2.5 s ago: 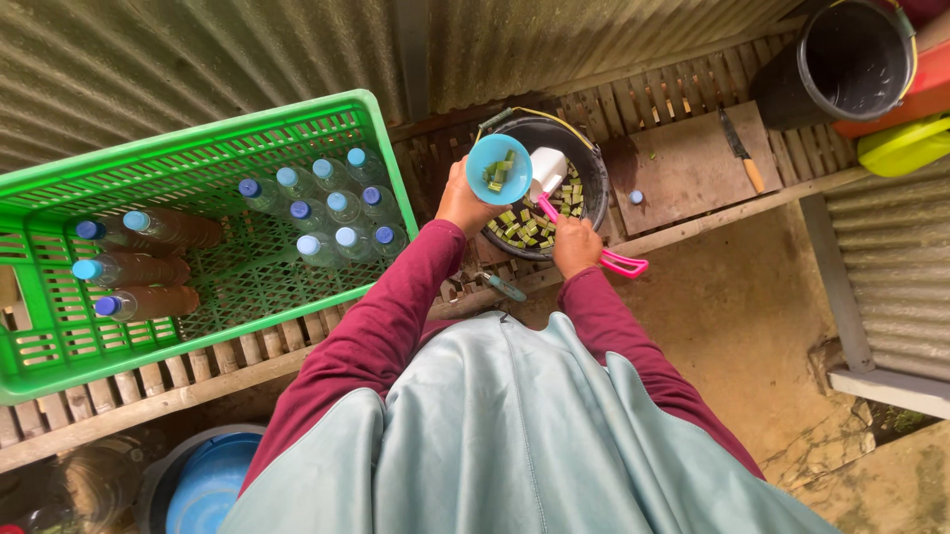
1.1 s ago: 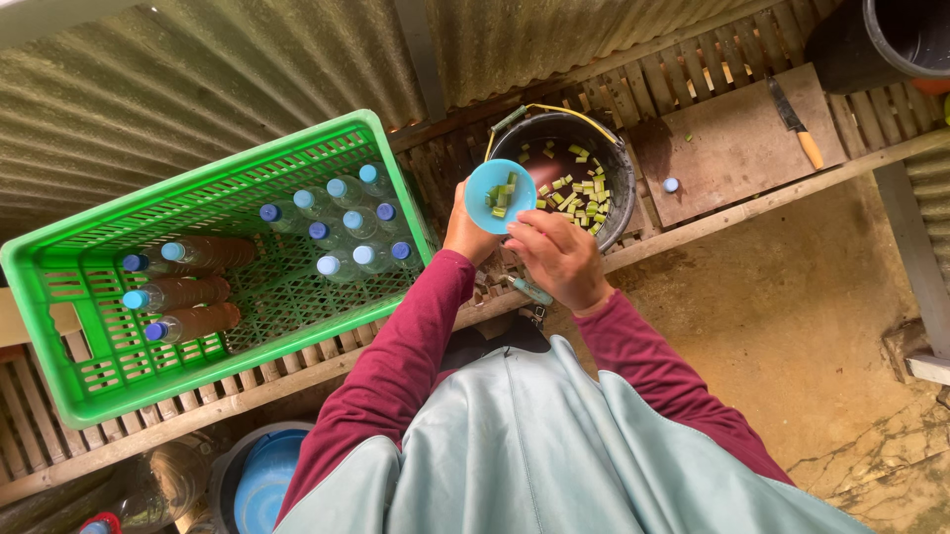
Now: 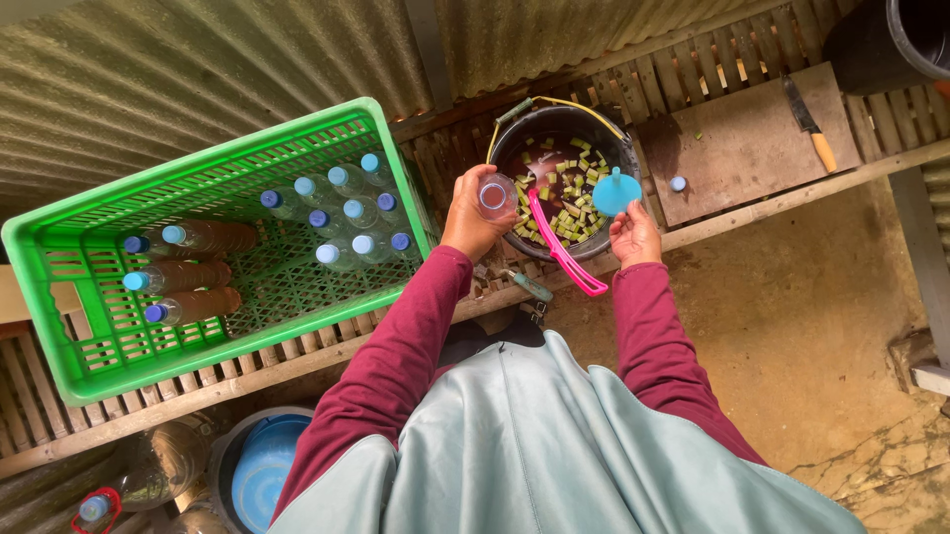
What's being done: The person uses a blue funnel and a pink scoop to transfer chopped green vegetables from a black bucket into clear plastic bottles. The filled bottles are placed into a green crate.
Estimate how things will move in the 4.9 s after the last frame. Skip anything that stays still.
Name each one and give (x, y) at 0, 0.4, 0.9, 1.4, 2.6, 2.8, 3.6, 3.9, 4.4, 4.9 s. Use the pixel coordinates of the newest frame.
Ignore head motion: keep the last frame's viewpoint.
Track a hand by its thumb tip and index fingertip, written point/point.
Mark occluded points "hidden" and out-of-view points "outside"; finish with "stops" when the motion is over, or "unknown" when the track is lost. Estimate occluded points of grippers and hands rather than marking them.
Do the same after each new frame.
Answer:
blue funnel: (616, 193) (570, 145) (498, 194) (501, 160) (500, 163) (501, 164) (507, 166) (509, 164) (515, 159) (521, 161)
white scoop with pink handle: (552, 242) (552, 242) (552, 242) (541, 220) (584, 206) (595, 206) (593, 230) (604, 214) (634, 175) (591, 199)
left hand: (518, 220)/(495, 169) (519, 217)/(496, 166) (529, 211)/(502, 159) (516, 205)/(512, 186) (519, 207)/(504, 170) (519, 209)/(504, 173) (521, 211)/(495, 157) (521, 211)/(494, 156) (525, 209)/(500, 153) (527, 210)/(503, 149)
right hand: (633, 196)/(629, 194) (592, 174)/(598, 164) (517, 229)/(506, 220) (543, 253)/(559, 238) (610, 233)/(601, 216) (614, 238)/(612, 218) (604, 262)/(609, 242) (616, 247)/(622, 225) (666, 236)/(678, 193) (633, 256)/(638, 206)

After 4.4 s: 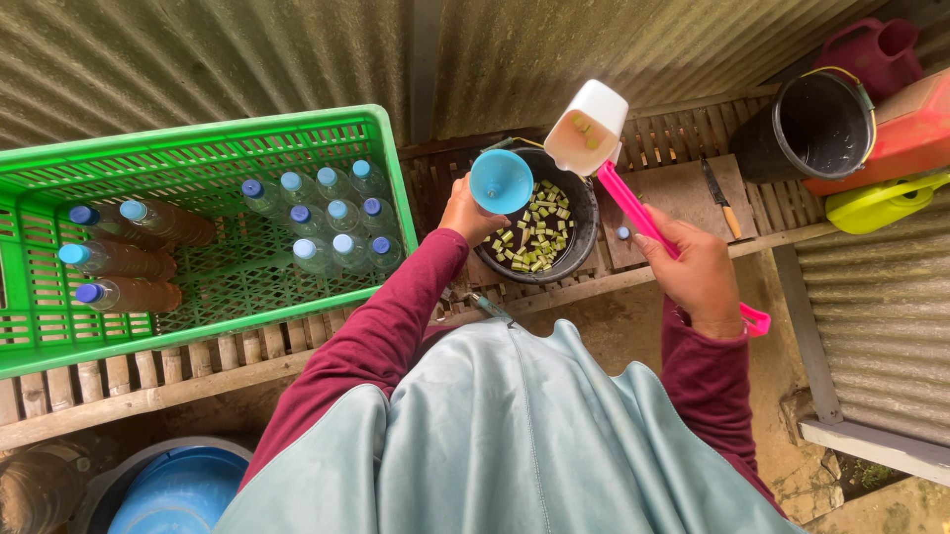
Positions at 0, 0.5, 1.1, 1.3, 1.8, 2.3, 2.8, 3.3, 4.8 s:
white scoop with pink handle: (616, 185) (591, 190) (582, 192) (581, 192) (582, 193) (585, 191) (603, 174) (547, 237) (605, 183)
right hand: (638, 238)/(648, 204) (621, 241)/(627, 200) (615, 241)/(616, 202) (614, 241)/(615, 202) (616, 243)/(616, 202) (620, 243)/(619, 200) (625, 225)/(630, 194) (556, 254)/(556, 248) (639, 240)/(642, 206)

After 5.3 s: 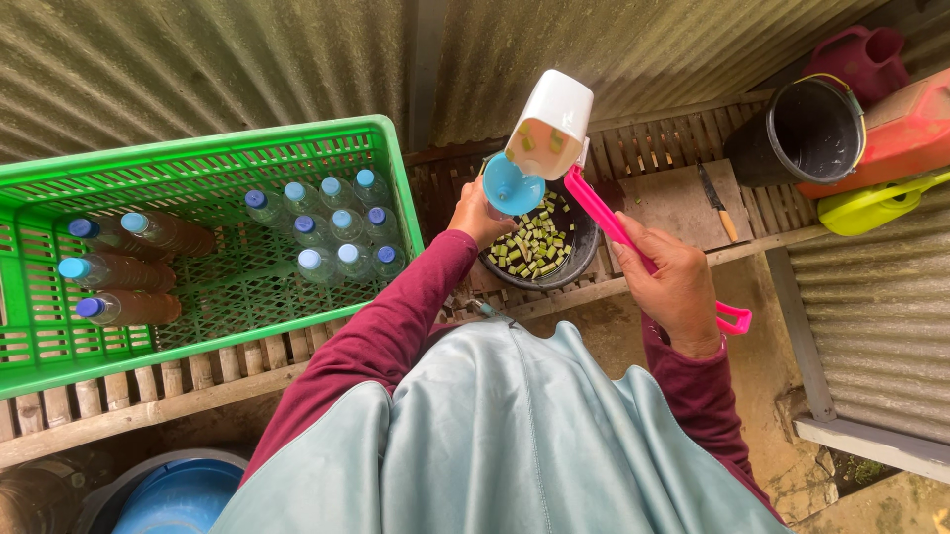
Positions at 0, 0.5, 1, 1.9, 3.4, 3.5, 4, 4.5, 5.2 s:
white scoop with pink handle: (585, 194) (584, 195) (584, 200) (586, 195) (588, 188) (587, 186) (552, 234) (532, 249) (570, 223)
right hand: (615, 244)/(620, 209) (614, 245)/(619, 212) (612, 248)/(615, 215) (614, 245)/(620, 212) (618, 244)/(623, 209) (614, 242)/(619, 208) (565, 257)/(561, 240) (539, 270)/(541, 256) (583, 255)/(586, 239)

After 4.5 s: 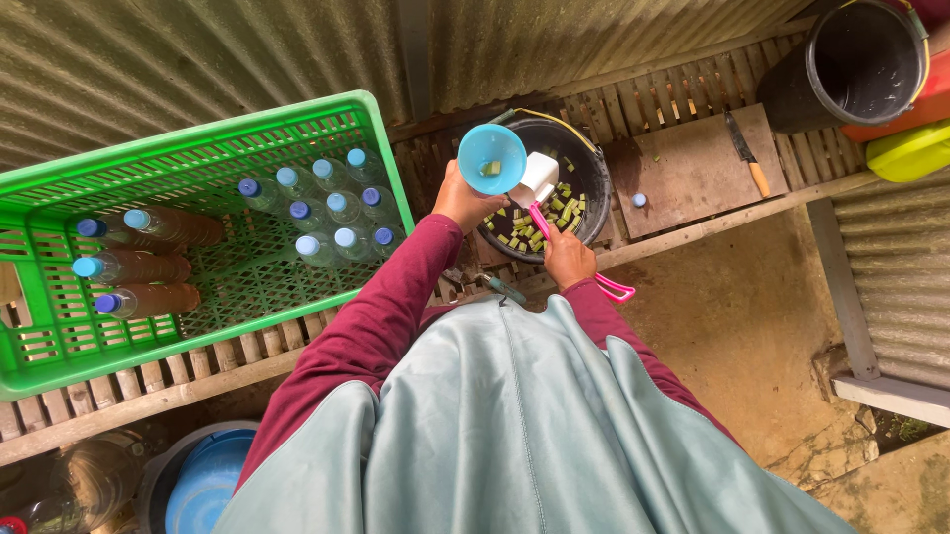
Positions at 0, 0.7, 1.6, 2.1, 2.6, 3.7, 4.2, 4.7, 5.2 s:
white scoop with pink handle: (540, 220) (576, 191) (571, 165) stops
right hand: (548, 242)/(550, 226) (591, 225)/(594, 207) (601, 225)/(606, 191) stops

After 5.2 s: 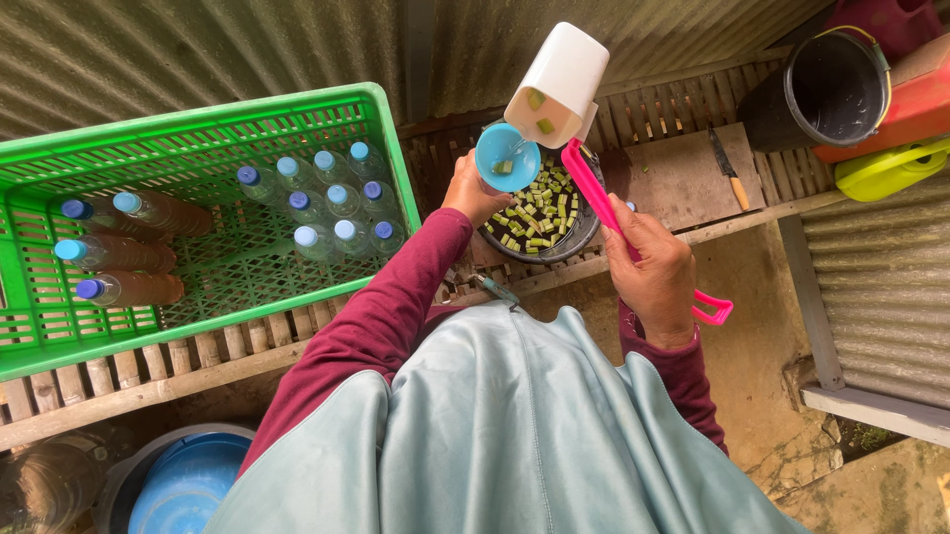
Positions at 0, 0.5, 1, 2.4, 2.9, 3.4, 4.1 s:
white scoop with pink handle: (582, 169) (584, 168) (585, 164) (588, 162) (549, 217) (544, 217) (608, 165)
right hand: (605, 228)/(613, 193) (607, 226)/(615, 190) (610, 225)/(618, 188) (599, 210)/(607, 181) (555, 240)/(557, 226) (551, 240)/(553, 225) (630, 226)/(638, 193)

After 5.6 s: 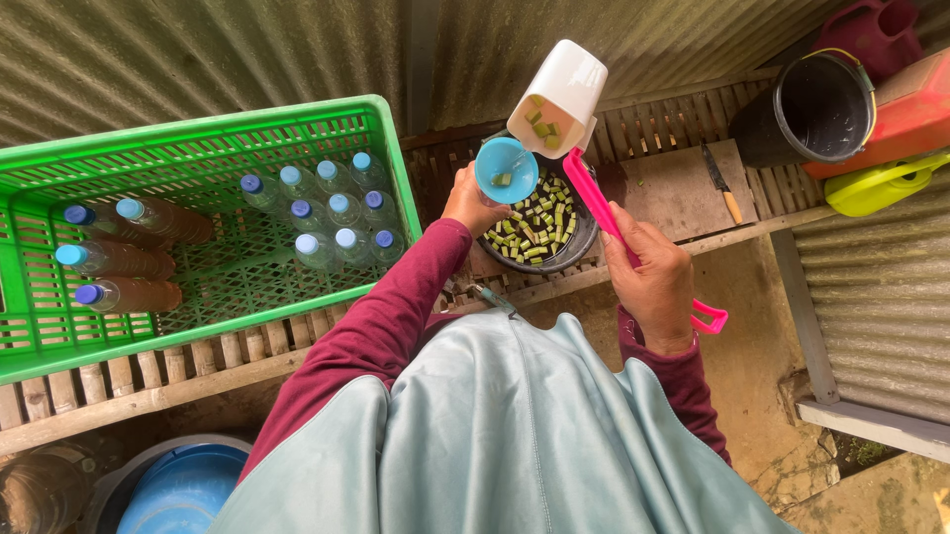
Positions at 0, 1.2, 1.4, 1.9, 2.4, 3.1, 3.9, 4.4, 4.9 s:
blue funnel: (506, 171) (506, 168) (506, 167) (504, 166) (504, 165) (504, 165) (503, 167) (495, 177) (487, 177)
white scoop with pink handle: (580, 177) (581, 174) (582, 175) (583, 173) (584, 171) (588, 169) (590, 162) (533, 221) (521, 225)
right hand: (606, 235)/(612, 201) (606, 232)/(613, 196) (605, 231)/(613, 198) (606, 232)/(615, 197) (609, 232)/(616, 196) (612, 228)/(619, 193) (605, 218)/(613, 184) (542, 240)/(542, 227) (530, 246)/(531, 234)

